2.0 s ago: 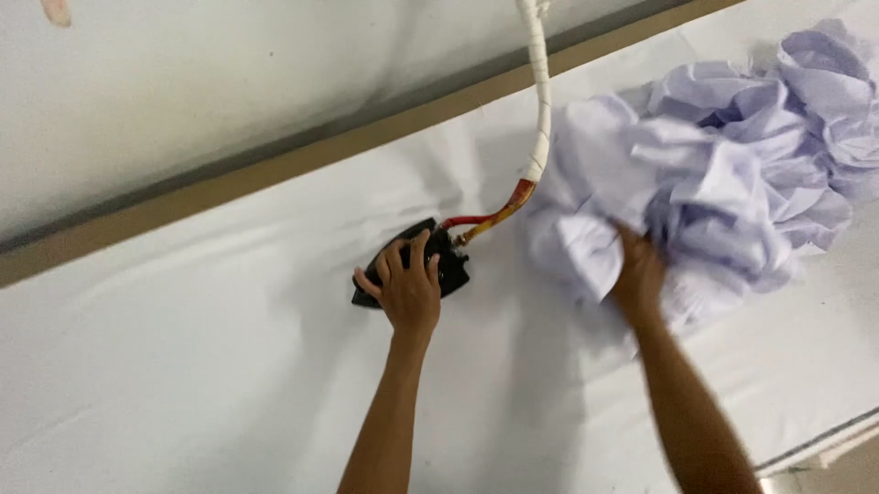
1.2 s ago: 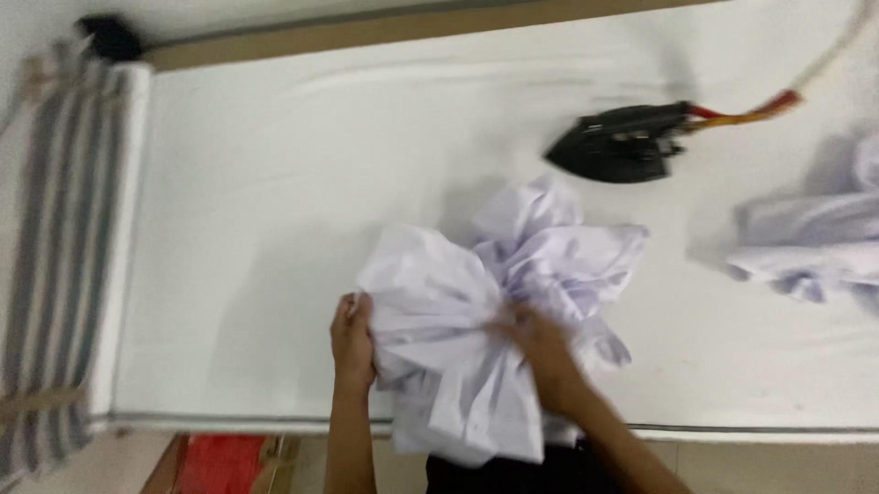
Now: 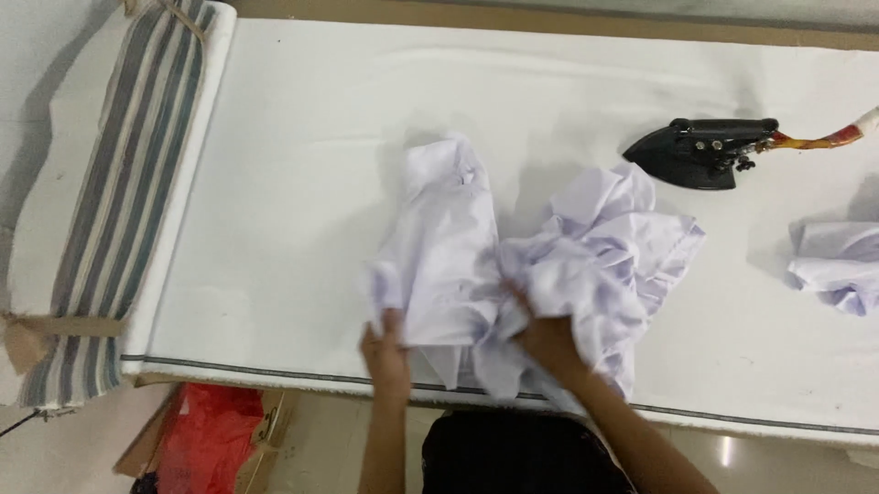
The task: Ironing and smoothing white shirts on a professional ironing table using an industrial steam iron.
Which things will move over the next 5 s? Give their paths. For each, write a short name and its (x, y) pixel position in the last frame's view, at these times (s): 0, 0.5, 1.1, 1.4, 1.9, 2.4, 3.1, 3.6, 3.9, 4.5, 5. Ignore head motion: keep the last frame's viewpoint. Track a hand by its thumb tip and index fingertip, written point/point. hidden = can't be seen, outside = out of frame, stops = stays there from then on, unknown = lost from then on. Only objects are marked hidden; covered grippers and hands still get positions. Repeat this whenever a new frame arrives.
white short-sleeved shirt: (439, 261) (426, 276) (578, 338) (558, 369) (537, 429) (462, 451) (509, 482) (515, 452) (515, 458) (513, 447) (489, 457)
bunch of crumpled white shirts: (604, 268) (735, 272) (808, 288) stops
left hand: (389, 311)/(391, 301) (452, 335)/(420, 314) (523, 336)/(507, 333) (523, 336)/(512, 301) (486, 442)/(491, 429) (399, 461)/(402, 431) (441, 447)/(469, 430) (474, 448)/(480, 433) (481, 427)/(479, 422) (488, 447)/(480, 450) (520, 464)/(541, 446)
right hand: (519, 325)/(513, 268) (685, 278)/(729, 244) (711, 281)/(727, 262) (574, 365)/(568, 348) (514, 404)/(514, 368) (484, 457)/(499, 404) (571, 417)/(526, 439) (557, 437)/(545, 406) (551, 444)/(536, 409) (544, 422)/(556, 428) (525, 465)/(536, 479)

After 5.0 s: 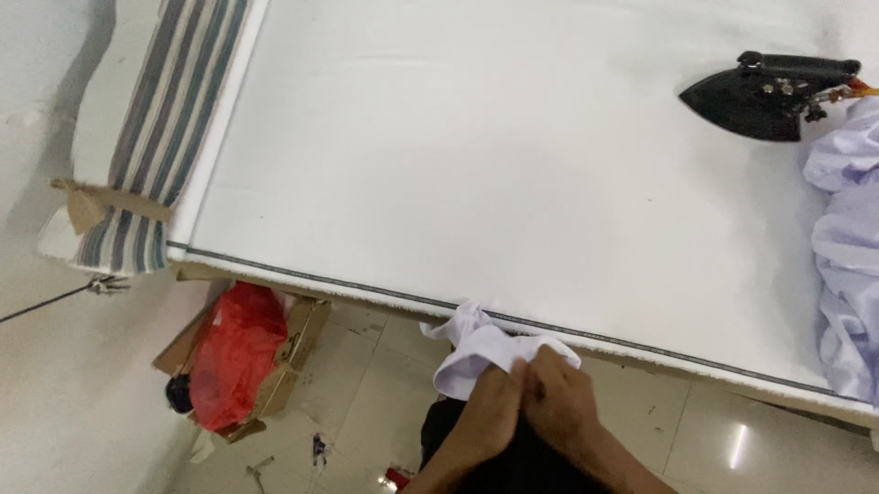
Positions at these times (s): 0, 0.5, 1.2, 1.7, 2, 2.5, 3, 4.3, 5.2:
black steam iron: (761, 97) (761, 97) (761, 97) (761, 97) (761, 97) (761, 97) (761, 97) (761, 97) (743, 93)
white short-sleeved shirt: (492, 354) (478, 367) (460, 391) (464, 382) (520, 344) (524, 320) (486, 243) (510, 234) (494, 215)
left hand: (521, 354)/(544, 349) (446, 356)/(462, 352) (426, 413)/(435, 408) (404, 396)/(443, 410) (369, 384)/(398, 401) (332, 302)/(343, 341) (455, 174)/(438, 180) (431, 154)/(422, 161) (588, 197)/(568, 164)
right hand: (525, 370)/(535, 382) (528, 355)/(525, 337) (466, 373)/(467, 370) (490, 377)/(480, 349) (652, 309)/(687, 300) (664, 319)/(707, 300) (607, 228)/(603, 240) (600, 179)/(628, 161) (716, 89)/(743, 40)

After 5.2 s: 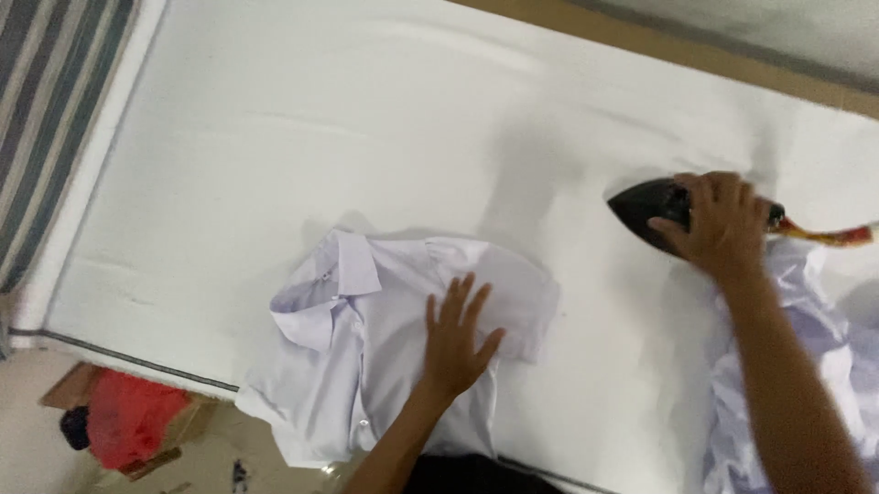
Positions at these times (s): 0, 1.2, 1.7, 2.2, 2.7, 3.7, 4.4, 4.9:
black steam iron: (680, 217) (445, 282) (448, 283) (571, 291) (611, 196) (596, 196) stops
white short-sleeved shirt: (398, 343) (376, 365) (379, 363) (402, 350) (410, 374) (563, 462) (520, 384) (519, 370)
left hand: (502, 330)/(488, 286) (351, 270)/(344, 247) (347, 256)/(328, 232) (336, 289)/(312, 266) (293, 361)/(258, 354) outside (354, 319)/(331, 311) (375, 359)/(355, 337)
right hand: (649, 222)/(681, 177) (402, 272)/(445, 276) (395, 275)/(436, 261) (550, 270)/(581, 283) (538, 192)/(563, 154) (684, 419)/(684, 390) (557, 263)/(562, 270) (548, 280)/(547, 288)

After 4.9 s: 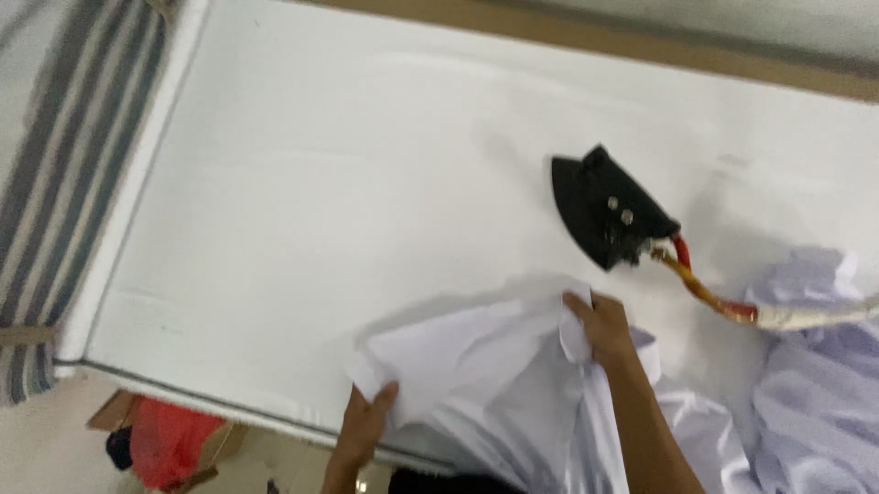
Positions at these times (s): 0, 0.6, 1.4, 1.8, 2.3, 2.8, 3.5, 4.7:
black steam iron: (608, 210) (608, 210) (479, 319) (395, 391) (353, 417) (331, 331) (493, 417) (469, 198)
white short-sleeved shirt: (536, 391) (508, 396) (492, 435) (480, 438) (469, 404) (467, 427) (567, 420) (553, 433)
left hand: (390, 382)/(371, 359) (390, 379)/(376, 352) (392, 412)/(352, 370) (383, 427)/(332, 401) (336, 447)/(320, 454) (414, 457)/(386, 416) (486, 299)/(478, 294) (442, 348)/(439, 344)
right hand: (564, 295)/(564, 303) (512, 283)/(523, 288) (444, 308)/(483, 297) (365, 396)/(403, 357) (319, 439)/(354, 404) (297, 324)/(335, 303) (478, 378)/(504, 385) (659, 408)/(673, 379)

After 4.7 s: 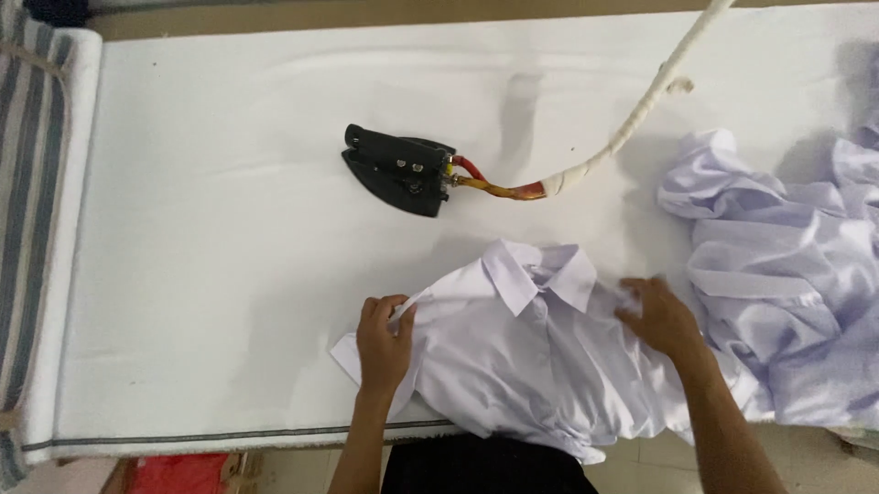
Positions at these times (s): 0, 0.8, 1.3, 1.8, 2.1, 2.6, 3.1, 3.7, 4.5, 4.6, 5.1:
white short-sleeved shirt: (529, 350) (428, 450) (420, 352) (419, 338) (421, 340) (406, 351) (406, 338) (405, 322) (413, 332) (417, 331) (365, 300)
left hand: (408, 303)/(406, 303) (130, 471)/(134, 462) (253, 388)/(222, 389) (317, 434)/(312, 441) (297, 441)/(305, 441) (273, 435)/(265, 436) (379, 267)/(376, 247) (381, 248)/(369, 244) (366, 236)/(369, 236) (366, 235)/(368, 238) (346, 220)/(347, 215)
right hand: (619, 310)/(624, 282) (663, 333)/(703, 325) (569, 331)/(598, 323) (544, 387)/(561, 395) (557, 394)/(565, 408) (558, 391)/(580, 384) (441, 262)/(430, 239) (440, 249)/(442, 234) (456, 229)/(461, 227) (460, 229)/(463, 227) (368, 160)/(387, 150)

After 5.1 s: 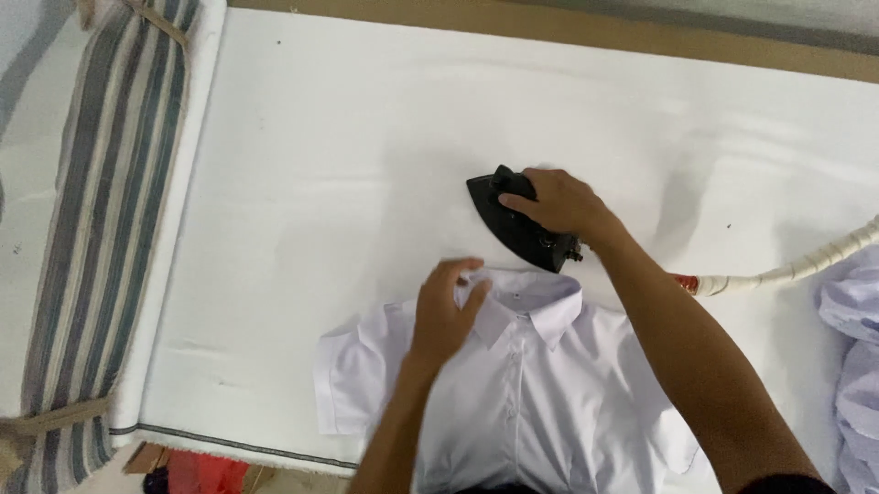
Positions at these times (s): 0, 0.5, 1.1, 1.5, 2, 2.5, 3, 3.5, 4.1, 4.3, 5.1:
black steam iron: (523, 220) (538, 298) (485, 280) (555, 393) (541, 408) (432, 402) (439, 435) (565, 436) (770, 376) (777, 323) (815, 283)
white short-sleeved shirt: (515, 391) (510, 402) (505, 406) (504, 399) (502, 405) (515, 401) (518, 408) (511, 411) (538, 420) (528, 408) (512, 264)
left hand: (489, 278)/(481, 264) (498, 309)/(465, 277) (470, 336)/(464, 316) (515, 310)/(509, 299) (491, 292)/(475, 268) (401, 300)/(391, 290) (400, 298)/(390, 293) (471, 384)/(464, 353) (440, 321)/(432, 298) (414, 297)/(400, 277) (440, 140)/(409, 103)
right hand: (509, 201)/(531, 192) (512, 279)/(545, 274) (461, 275)/(491, 261) (542, 395)/(569, 376) (522, 384)/(553, 377) (405, 371)/(434, 351) (407, 406)/(436, 391) (543, 403)/(572, 392) (753, 316)/(773, 360) (762, 273)/(801, 288) (661, 158)/(682, 134)

